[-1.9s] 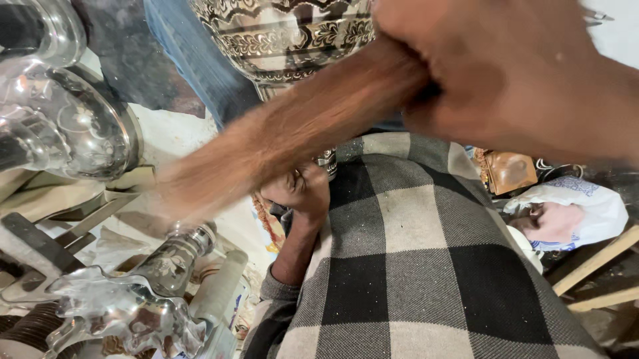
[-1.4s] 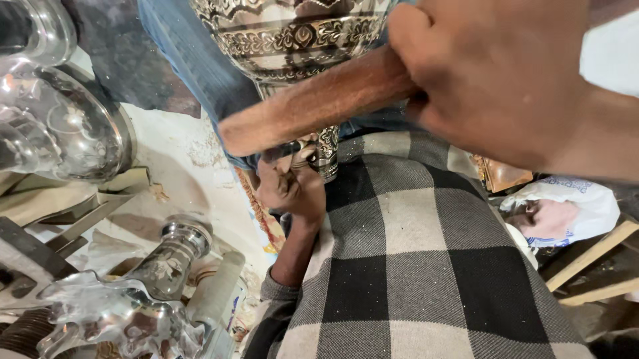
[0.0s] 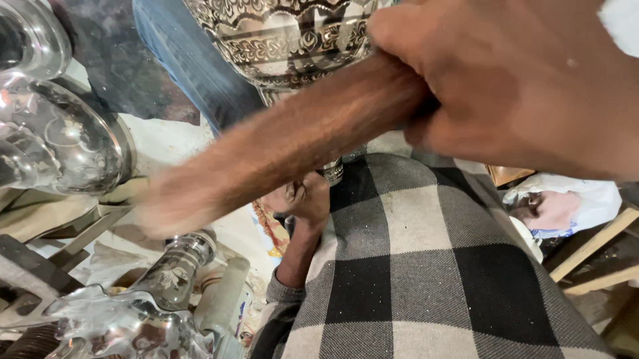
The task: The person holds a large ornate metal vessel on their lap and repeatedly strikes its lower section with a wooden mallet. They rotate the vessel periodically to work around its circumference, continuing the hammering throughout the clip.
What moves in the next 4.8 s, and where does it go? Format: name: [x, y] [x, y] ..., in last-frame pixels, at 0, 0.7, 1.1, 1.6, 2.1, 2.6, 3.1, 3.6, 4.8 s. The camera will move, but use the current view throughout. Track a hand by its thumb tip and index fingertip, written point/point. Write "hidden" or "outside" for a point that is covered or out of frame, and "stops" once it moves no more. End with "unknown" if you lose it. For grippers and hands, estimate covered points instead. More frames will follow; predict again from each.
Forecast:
wooden stick mallet: [295, 138] [304, 128] [327, 117] [352, 132] [354, 95] [340, 98] [363, 112] [395, 59] [409, 90]
large ornate engraved metal vessel: [288, 40] [293, 42] [301, 43] [310, 43] [311, 40] [310, 41] [321, 43] [282, 49] [316, 47]
left hand: [300, 163]/[299, 164] [297, 159]/[302, 166] [301, 160]/[306, 154] [307, 160]/[304, 142] [307, 155]/[304, 127] [304, 149]/[314, 139] [316, 149]/[324, 136] [310, 148]/[313, 129] [310, 148]/[320, 126]
right hand: [413, 102]/[416, 62] [430, 86]/[425, 50] [436, 96]/[443, 65] [470, 108]/[476, 70] [441, 96]/[431, 58] [455, 94]/[447, 52] [418, 133]/[410, 104] [473, 99]/[462, 67] [481, 118]/[476, 83]

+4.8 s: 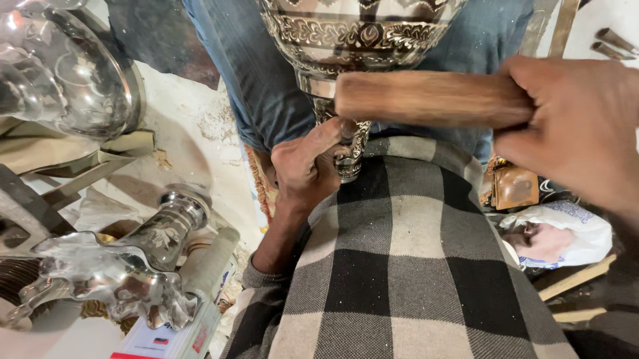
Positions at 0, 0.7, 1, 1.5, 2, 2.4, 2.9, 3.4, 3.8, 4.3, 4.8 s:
wooden stick mallet: [437, 99] [438, 117] [437, 119] [409, 81] [390, 91] [499, 55] [445, 73] [344, 80] [334, 83] [344, 79] [424, 101]
large ornate engraved metal vessel: [354, 35] [358, 38] [360, 37] [359, 29] [361, 30] [358, 38] [351, 29] [359, 21] [360, 24] [358, 21] [352, 24]
small steel chisel: [346, 131] [347, 127] [347, 126] [347, 123] [322, 117] [302, 113] [341, 118] [339, 119] [337, 120] [334, 121] [369, 138]
left hand: [326, 137]/[342, 117] [327, 145]/[345, 118] [324, 150]/[350, 116] [332, 137]/[337, 115] [329, 139]/[337, 122] [325, 139]/[310, 111] [331, 126]/[338, 108] [336, 127]/[330, 120] [333, 133]/[336, 119] [321, 133]/[325, 116] [332, 156]/[366, 120]
right hand: [503, 142]/[506, 105] [495, 149]/[501, 114] [496, 149]/[508, 120] [473, 106]/[490, 82] [462, 109]/[475, 81] [429, 116]/[441, 118] [435, 135]/[460, 121] [466, 130]/[472, 90] [452, 122]/[450, 83] [450, 134]/[454, 101] [422, 156]/[449, 152]

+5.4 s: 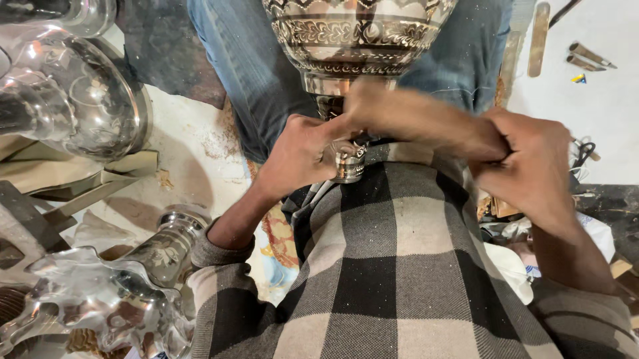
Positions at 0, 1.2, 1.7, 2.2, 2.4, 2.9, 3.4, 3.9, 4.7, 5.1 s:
wooden stick mallet: [429, 122] [486, 149] [508, 160] [495, 179] [473, 138] [471, 125] [447, 128] [544, 94] [435, 123] [445, 117]
small steel chisel: [359, 139] [377, 142] [382, 146] [386, 151] [383, 135] [378, 129] [371, 136] [360, 127] [356, 134] [362, 131]
left hand: [340, 162]/[364, 123] [334, 154]/[375, 123] [340, 158]/[383, 126] [347, 153]/[388, 128] [346, 161]/[384, 117] [345, 154]/[373, 116] [328, 157]/[361, 126] [334, 155]/[351, 119] [339, 157]/[361, 120] [337, 158]/[360, 119]
right hand: [473, 161]/[471, 141] [483, 178]/[492, 162] [477, 184]/[489, 180] [471, 193]/[485, 175] [469, 172]/[485, 167] [474, 156]/[485, 147] [483, 175]/[495, 156] [476, 111]/[493, 109] [479, 153]/[482, 133] [482, 158]/[483, 144]

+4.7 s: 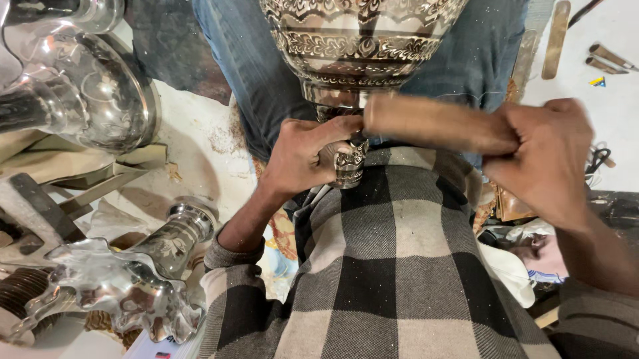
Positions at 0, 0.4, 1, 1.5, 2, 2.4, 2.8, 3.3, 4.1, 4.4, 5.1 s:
wooden stick mallet: [441, 124] [452, 118] [488, 130] [457, 144] [554, 91] [436, 122] [451, 123] [560, 74] [493, 90] [457, 113] [444, 123]
small steel chisel: [358, 135] [366, 132] [368, 137] [368, 144] [364, 124] [359, 141] [359, 129] [358, 124] [360, 126] [362, 126] [359, 134]
left hand: [342, 157]/[364, 122] [340, 158]/[363, 121] [330, 158]/[363, 124] [333, 159]/[366, 127] [333, 158]/[355, 116] [330, 161]/[359, 123] [322, 149]/[353, 113] [320, 144]/[346, 110] [324, 144]/[351, 112] [329, 144]/[354, 113] [332, 148]/[358, 119]
right hand: [486, 156]/[489, 135] [489, 161]/[491, 147] [483, 163]/[492, 152] [479, 175]/[488, 159] [481, 143]/[494, 135] [474, 138]/[485, 132] [483, 157]/[501, 146] [474, 117]/[482, 121] [492, 151]/[491, 121] [493, 151]/[494, 127] [487, 161]/[488, 132]

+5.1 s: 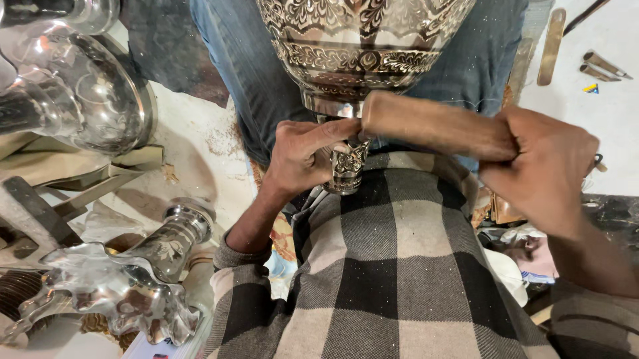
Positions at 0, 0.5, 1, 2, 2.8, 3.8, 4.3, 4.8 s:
wooden stick mallet: [441, 127] [440, 133] [506, 89] [447, 89] [457, 90] [342, 112] [337, 115] [316, 101]
large ornate engraved metal vessel: [356, 55] [354, 55] [351, 55] [347, 49] [351, 57] [343, 52] stops
small steel chisel: [357, 138] [361, 136] [366, 129] [361, 125] [317, 135] hidden hidden hidden
left hand: [330, 151]/[357, 123] [328, 148]/[361, 119] [326, 153]/[360, 114] [322, 155]/[351, 113] [331, 139]/[330, 137] [319, 146]/[339, 126] [323, 141]/[324, 131] [320, 142]/[327, 126]
right hand: [484, 165]/[485, 137] [480, 163]/[491, 148] [460, 134]/[474, 125] [468, 127]/[478, 122] [431, 165]/[437, 145] [474, 152]/[477, 117] [465, 151]/[468, 116] [449, 152]/[447, 117]

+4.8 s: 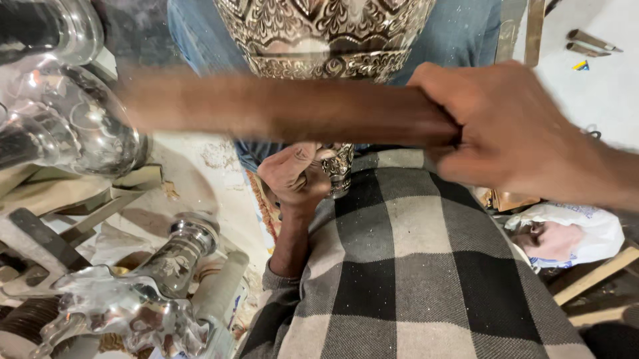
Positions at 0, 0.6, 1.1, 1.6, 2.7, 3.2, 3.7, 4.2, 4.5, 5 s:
wooden stick mallet: [300, 108] [306, 92] [340, 110] [349, 106] [342, 81] [319, 87] [400, 93] [452, 67] [395, 75] [381, 101]
large ornate engraved metal vessel: [326, 52] [328, 39] [332, 53] [332, 51] [321, 28] [320, 34] [312, 61] [307, 57] [283, 59] [299, 54]
small steel chisel: hidden hidden hidden hidden [337, 121] [306, 130] [330, 132] [322, 129] stops
left hand: [311, 147]/[314, 131] [312, 155]/[316, 132] [312, 154]/[320, 131] [321, 165]/[327, 123] [314, 164]/[326, 115] [312, 147]/[307, 125] [307, 159]/[326, 115] [300, 149]/[314, 115] [298, 145]/[308, 112] [300, 157]/[311, 116]
right hand: [437, 145]/[431, 110] [433, 152]/[434, 112] [459, 137]/[454, 112] [464, 143]/[466, 107] [447, 129]/[453, 102] [442, 126]/[446, 97] [413, 145]/[426, 131] [445, 130]/[456, 122] [448, 137]/[464, 122] [462, 130]/[475, 105]

